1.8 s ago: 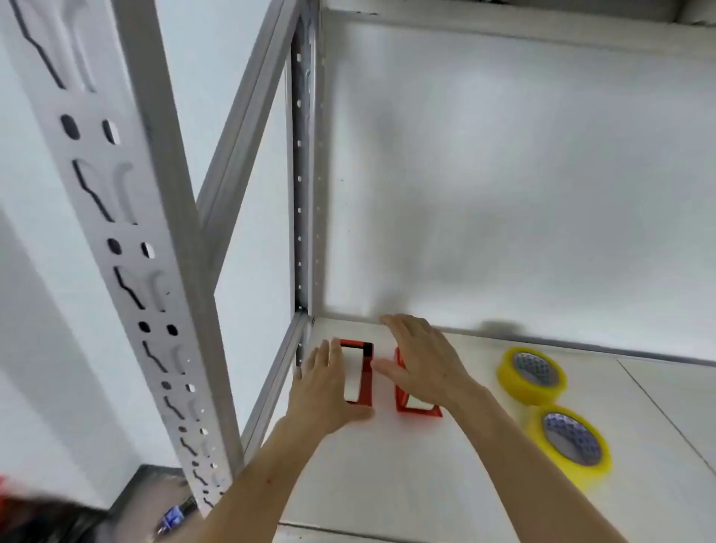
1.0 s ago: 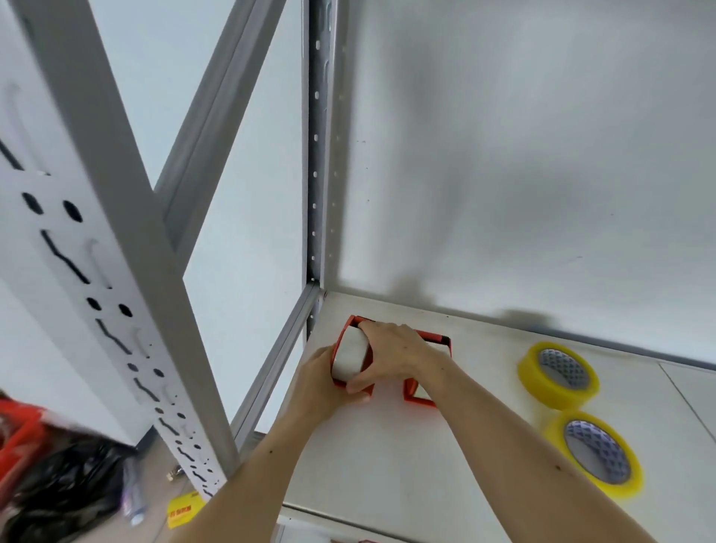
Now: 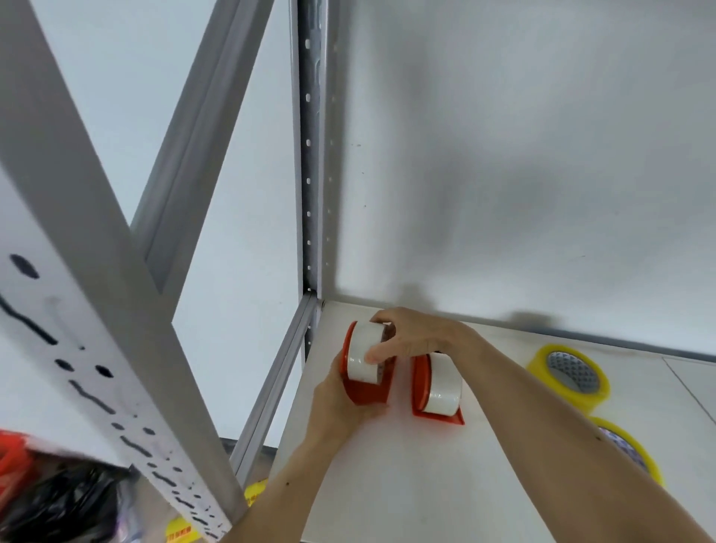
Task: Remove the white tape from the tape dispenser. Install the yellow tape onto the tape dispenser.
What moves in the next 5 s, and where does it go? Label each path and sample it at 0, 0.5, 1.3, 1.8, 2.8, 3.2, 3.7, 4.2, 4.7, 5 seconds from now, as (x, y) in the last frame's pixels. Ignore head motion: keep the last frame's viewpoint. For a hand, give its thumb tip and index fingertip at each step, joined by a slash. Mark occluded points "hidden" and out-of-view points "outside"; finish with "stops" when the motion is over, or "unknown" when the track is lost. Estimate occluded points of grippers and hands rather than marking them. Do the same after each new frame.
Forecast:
orange tape dispenser: (367, 384) (372, 376) (380, 358) (384, 363) (379, 362) (380, 378) (379, 385) (380, 393) (388, 395) (387, 385)
white tape roll: (366, 352) (381, 323) (509, 336) (519, 321) stops
yellow tape roll: (569, 376) (569, 376) (569, 376) (563, 379) (426, 305) (390, 321) (378, 334) (376, 343) (374, 379) (363, 374)
left hand: (387, 408)/(360, 352) (354, 320)/(368, 338) (356, 310)/(372, 330) (358, 310)/(372, 328) (357, 305)/(373, 305) (363, 309)/(377, 309) (356, 307)/(367, 328) (356, 319)/(362, 338) (371, 327)/(361, 331) (366, 329)/(351, 333)
right hand: (363, 356)/(367, 325) (380, 340)/(372, 313) (487, 353)/(507, 305) (545, 376)/(563, 386) (428, 290)/(432, 292) (398, 305)/(398, 305) (406, 285)/(413, 301) (381, 297)/(386, 310) (389, 329)/(395, 345) (388, 321)/(399, 337)

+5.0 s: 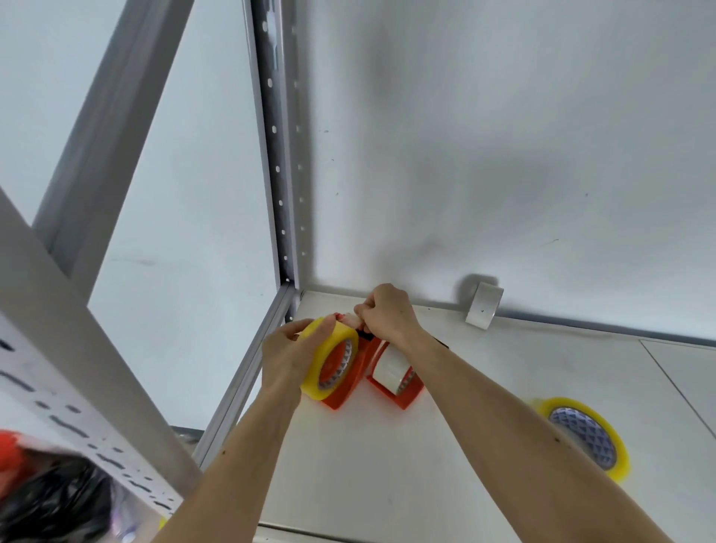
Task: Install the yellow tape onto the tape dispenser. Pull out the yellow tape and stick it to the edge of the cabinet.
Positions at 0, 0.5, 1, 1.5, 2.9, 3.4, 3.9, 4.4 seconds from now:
orange tape dispenser: (354, 369) (320, 304) (358, 314) (369, 305) (362, 311) (358, 309) (358, 313) (403, 311)
yellow tape roll: (329, 359) (315, 328) (332, 334) (332, 329) (412, 291) (400, 318) (399, 318) (446, 322)
left hand: (333, 315)/(321, 320) (323, 307)/(294, 300) (311, 298)/(321, 309) (298, 285)/(305, 300) (361, 380)/(329, 349) (364, 379)/(330, 348) (362, 382)/(334, 363) (360, 380)/(332, 360)
right hand: (360, 308)/(370, 324) (359, 290)/(364, 308) (376, 253)/(383, 266) (372, 281)/(361, 275) (362, 310)/(345, 294) (352, 320)/(361, 289) (355, 317)/(371, 297) (393, 324)/(410, 306)

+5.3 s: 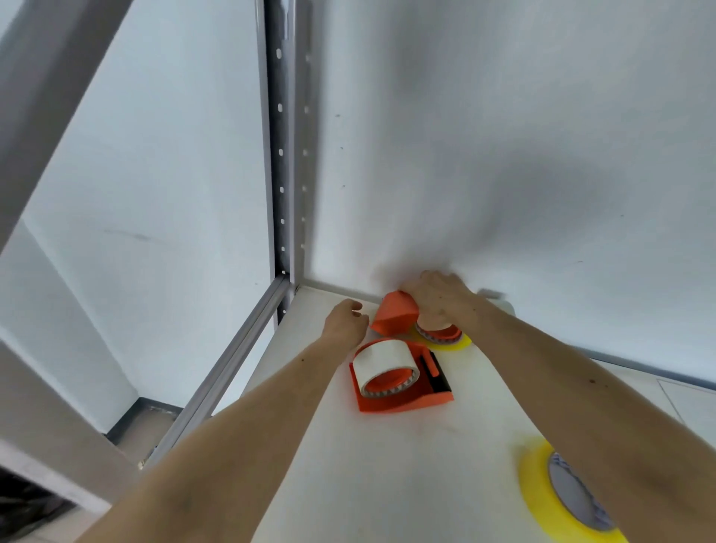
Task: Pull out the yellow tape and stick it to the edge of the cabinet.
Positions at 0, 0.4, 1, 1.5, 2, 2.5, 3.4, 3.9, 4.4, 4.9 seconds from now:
orange tape dispenser: (399, 312) (380, 288) (363, 292) (343, 314) (338, 319) (347, 323) (349, 301) (360, 256) (363, 273) (379, 286)
yellow tape roll: (443, 334) (423, 309) (407, 306) (389, 327) (385, 327) (396, 330) (389, 319) (397, 287) (401, 305) (424, 303)
left hand: (364, 318)/(358, 306) (353, 322)/(343, 307) (322, 300)/(319, 298) (307, 303)/(316, 310) (340, 371)/(290, 315) (340, 372)/(300, 304) (340, 371)/(290, 311) (304, 259)/(324, 283) (304, 276)/(312, 277) (316, 238)/(331, 252)
right hand: (426, 317)/(406, 298) (401, 289)/(390, 268) (384, 295)/(356, 267) (353, 329)/(348, 300) (333, 327)/(336, 305) (344, 330)/(344, 304) (371, 306)/(350, 283) (393, 269)/(356, 232) (406, 289)/(359, 252) (398, 291)/(371, 257)

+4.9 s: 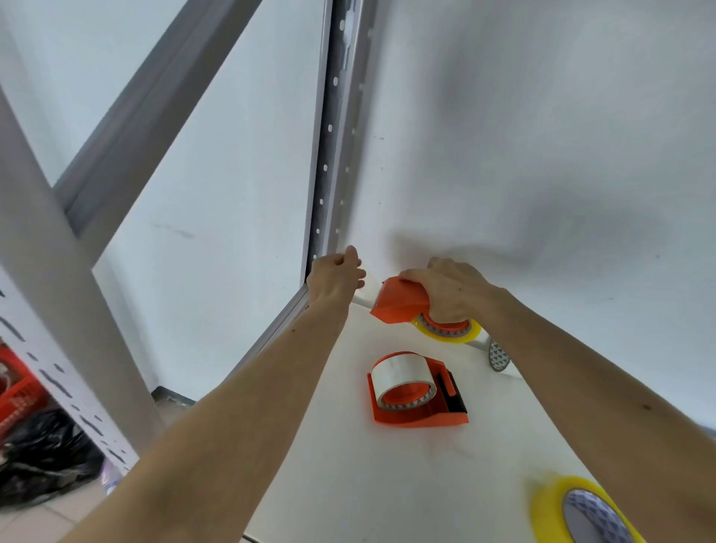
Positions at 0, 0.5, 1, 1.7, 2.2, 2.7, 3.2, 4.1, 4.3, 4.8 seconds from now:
orange tape dispenser: (404, 301) (380, 311) (377, 309) (378, 325) (365, 334) (364, 333) (364, 334) (401, 339) stops
yellow tape roll: (446, 322) (417, 336) (419, 334) (419, 342) (413, 345) (409, 345) (412, 343) (454, 354) (454, 355) (462, 368)
left hand: (349, 249)/(362, 263) (359, 241)/(379, 269) (332, 252)/(344, 263) (324, 288)/(317, 285) (350, 396)/(320, 333) (352, 397)/(325, 344) (349, 397)/(331, 360) (350, 399)/(331, 367) (351, 400)/(328, 364) (379, 397)/(374, 353)
right hand: (422, 308)/(398, 273) (394, 315)/(383, 250) (396, 315)/(383, 282) (399, 323)/(370, 297) (375, 343)/(356, 309) (355, 338)/(376, 321) (363, 339)/(380, 322) (403, 326)/(402, 324) (407, 334)/(406, 334) (385, 311)/(396, 318)

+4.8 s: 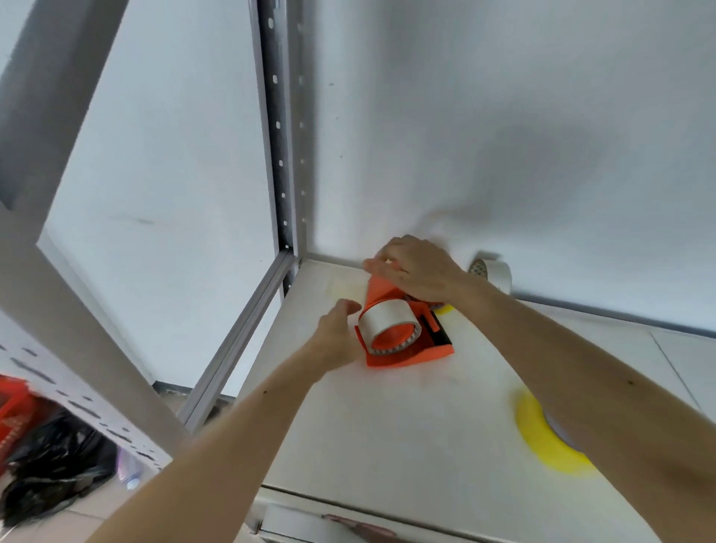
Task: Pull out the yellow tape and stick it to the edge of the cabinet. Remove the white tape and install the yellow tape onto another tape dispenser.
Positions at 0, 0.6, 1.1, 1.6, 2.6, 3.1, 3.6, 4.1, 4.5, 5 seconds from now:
orange tape dispenser: (407, 341) (378, 365) (383, 388) (393, 393) (394, 381) (396, 381) (388, 386) (379, 385) (366, 400) (355, 396)
white tape roll: (389, 327) (377, 351) (381, 368) (397, 356) (507, 347) (484, 393) stops
yellow tape roll: (443, 305) (422, 313) stops
yellow tape roll: (550, 431) (550, 431) (550, 431) (550, 431) (550, 431) (550, 431) (515, 433) (422, 339) (376, 340) (369, 342)
left hand: (369, 346)/(360, 306) (398, 406)/(357, 341) (391, 426)/(374, 336) (403, 395)/(382, 306) (409, 325)/(412, 291) (411, 322)/(415, 287) (392, 318)/(401, 288) (381, 307)/(390, 283) (372, 302)/(393, 282) (380, 327)/(386, 297)
right hand: (363, 262)/(376, 269) (350, 371)/(378, 312) (387, 335)/(384, 332) (410, 297)/(399, 322) (483, 330)/(510, 326) (514, 391)/(548, 359) (516, 386)/(532, 356) (448, 313)/(465, 293) (404, 304)/(407, 295) (401, 290)/(407, 301)

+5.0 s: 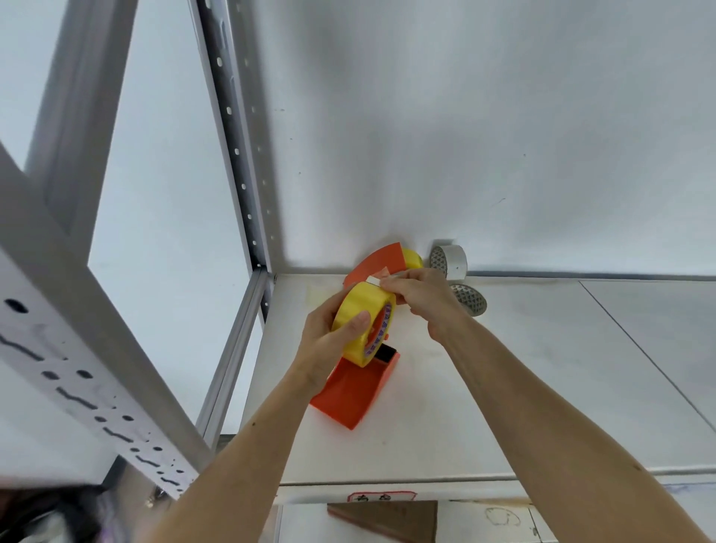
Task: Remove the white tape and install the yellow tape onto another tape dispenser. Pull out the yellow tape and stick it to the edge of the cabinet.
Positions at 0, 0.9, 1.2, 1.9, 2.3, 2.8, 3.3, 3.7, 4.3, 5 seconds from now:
orange tape dispenser: (356, 381) (364, 376) (366, 377) (378, 364) (379, 359) (386, 309) (387, 287) (357, 294) (329, 332) (330, 340)
yellow tape roll: (365, 322) (343, 367) (346, 366) (348, 367) (349, 363) (351, 334) (365, 322) (390, 331) (380, 336) (380, 332)
left hand: (368, 313)/(367, 287) (344, 307)/(340, 332) (341, 310)/(333, 315) (340, 312)/(340, 339) (350, 311)/(347, 333) (321, 286)/(334, 304) (316, 299)/(355, 301) (350, 339)/(338, 342) (358, 407)/(282, 352) (357, 403)/(279, 352)
right hand: (378, 280)/(384, 289) (361, 316)/(374, 334) (380, 343)/(395, 351) (404, 311)/(411, 322) (430, 301)/(440, 309) (411, 303)/(417, 307) (396, 273)/(375, 278) (351, 313)/(348, 280) (318, 340)/(320, 276) (326, 345)/(334, 327)

